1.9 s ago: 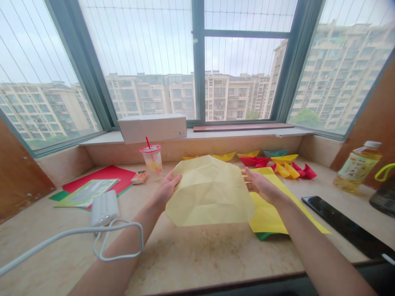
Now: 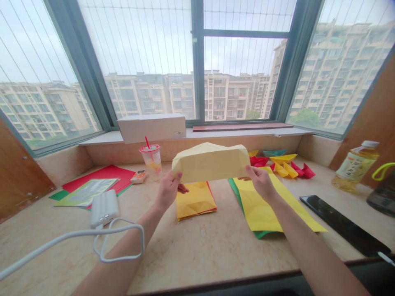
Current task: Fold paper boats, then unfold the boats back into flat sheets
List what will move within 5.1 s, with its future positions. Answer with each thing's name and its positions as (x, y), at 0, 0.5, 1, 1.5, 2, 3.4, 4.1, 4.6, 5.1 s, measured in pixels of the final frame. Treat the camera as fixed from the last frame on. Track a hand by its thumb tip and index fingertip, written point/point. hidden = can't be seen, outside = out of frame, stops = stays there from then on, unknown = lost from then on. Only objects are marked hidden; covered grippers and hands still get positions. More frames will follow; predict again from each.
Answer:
large pale yellow creased sheet: (210, 163) (223, 171) (242, 182) (223, 208) (221, 197) (268, 200) stops
small yellow origami paper: (285, 170) (285, 170) (285, 170) (285, 170) (285, 170) (285, 170) (285, 170) (265, 160) (245, 150)
left hand: (184, 172)/(184, 172) (192, 182)/(192, 186) (176, 169)/(188, 181) (182, 174)/(197, 179) (181, 171)/(188, 178) (191, 185)/(190, 194) (194, 189)/(192, 197) (194, 189)/(191, 198) (196, 187)/(197, 181)
right hand: (247, 166)/(240, 170) (253, 164)/(250, 164) (257, 162)/(253, 160) (245, 168)/(240, 167) (246, 169)/(243, 166) (306, 217)/(313, 210) (253, 208)/(249, 195) unknown

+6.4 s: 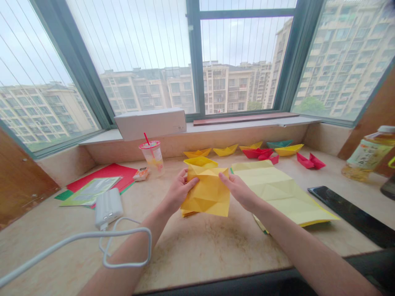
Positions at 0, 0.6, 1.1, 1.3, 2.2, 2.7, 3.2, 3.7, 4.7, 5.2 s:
small yellow origami paper: (207, 192) (199, 188) (200, 193) (200, 194) (202, 195) (202, 195) (202, 195) (202, 195) hidden hidden
small red origami paper: (310, 162) (310, 162) (310, 162) (310, 162) (298, 153) (292, 148) (204, 178) (207, 178) (199, 195) (199, 192)
left hand: (200, 179)/(196, 171) (188, 176)/(184, 167) (198, 193)/(205, 189) (201, 196)/(208, 190) (206, 193)/(211, 191) (206, 192)/(210, 191) (193, 174)/(205, 174) (194, 175)/(189, 165) (199, 193)/(202, 187) (198, 191)/(201, 185)
right hand: (219, 175)/(212, 180) (214, 186)/(212, 176) (214, 194)/(211, 196) (214, 193)/(212, 193) unknown

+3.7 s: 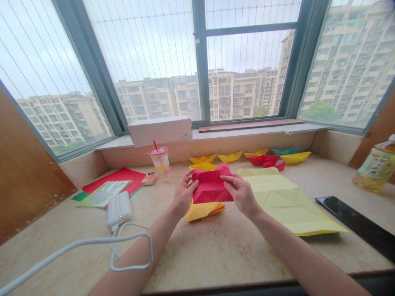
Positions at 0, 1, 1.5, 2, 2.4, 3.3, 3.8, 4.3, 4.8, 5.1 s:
small red origami paper: (212, 184) (204, 200) (204, 197) (204, 195) (203, 196) (208, 198) hidden hidden hidden hidden
stack of small yellow and red sheets: (206, 213) (206, 213) (206, 213) (202, 202) (200, 202) (212, 202) (215, 182) (212, 186) (211, 190) (213, 191)
left hand: (199, 180)/(195, 170) (203, 199)/(207, 192) (203, 196)/(206, 190) (203, 192)/(206, 189) (201, 192)/(205, 188) (202, 191)/(206, 185) (204, 182)/(199, 174) (210, 193)/(211, 192) (210, 193)/(212, 188) (209, 192)/(212, 188)
right hand: (224, 181)/(220, 177) (214, 198)/(212, 195) (214, 197)/(210, 190) (215, 188)/(217, 183) (211, 196)/(208, 193) (212, 193)/(211, 196) (221, 182)/(219, 171) (223, 179)/(222, 171) (222, 182)/(221, 181) (226, 179)/(224, 181)

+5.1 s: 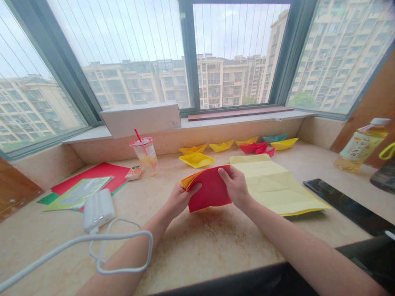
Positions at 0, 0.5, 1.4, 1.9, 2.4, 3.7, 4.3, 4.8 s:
small red origami paper: hidden (204, 188) hidden hidden hidden (204, 188) (203, 198) (206, 200)
stack of small yellow and red sheets: (208, 188) (205, 191) (206, 173) (204, 187) (207, 196) (204, 192) (204, 202) (199, 209)
left hand: (201, 184)/(204, 180) (193, 173)/(198, 173) (194, 176)/(188, 163) (202, 184)/(205, 179) (199, 181)/(202, 188) (189, 175)/(194, 173) (185, 176)/(182, 169) (214, 209)/(216, 192)
right hand: (219, 169)/(216, 172) (216, 169)/(212, 171) (221, 167)/(230, 153) (213, 177)/(214, 162) (218, 170)/(214, 174) (217, 170)/(218, 182) (215, 182)/(213, 171) (217, 186)/(215, 185)

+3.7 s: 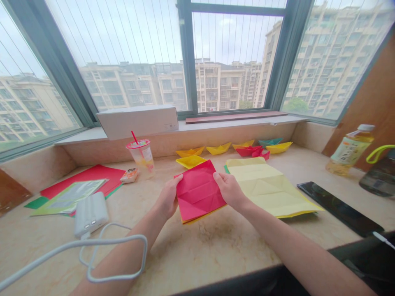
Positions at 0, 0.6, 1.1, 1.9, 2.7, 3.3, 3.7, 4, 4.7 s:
small red origami paper: (200, 192) (199, 202) (202, 203) (195, 209) (195, 209) (195, 209) (195, 209) (195, 209) hidden
stack of small yellow and red sheets: (201, 195) (200, 205) (195, 212) stops
small red origami paper: (263, 153) (263, 153) (263, 153) (259, 153) (251, 137) (194, 186) (197, 180) (195, 187) (202, 202)
left hand: (186, 178)/(190, 176) (182, 179)/(179, 172) (210, 212)/(213, 196) (210, 212)/(212, 196) (210, 209)/(213, 187) (195, 183)/(191, 177) (189, 176)/(185, 175) (186, 173)/(183, 172) (195, 200)/(201, 199)
right hand: (214, 173)/(214, 185) (211, 185)/(210, 174) (214, 189)/(211, 188) (267, 160)/(260, 158) (253, 146)/(252, 141) (210, 186)/(208, 179) (217, 174)/(218, 160) (208, 186)/(209, 166) (211, 198)/(209, 185)

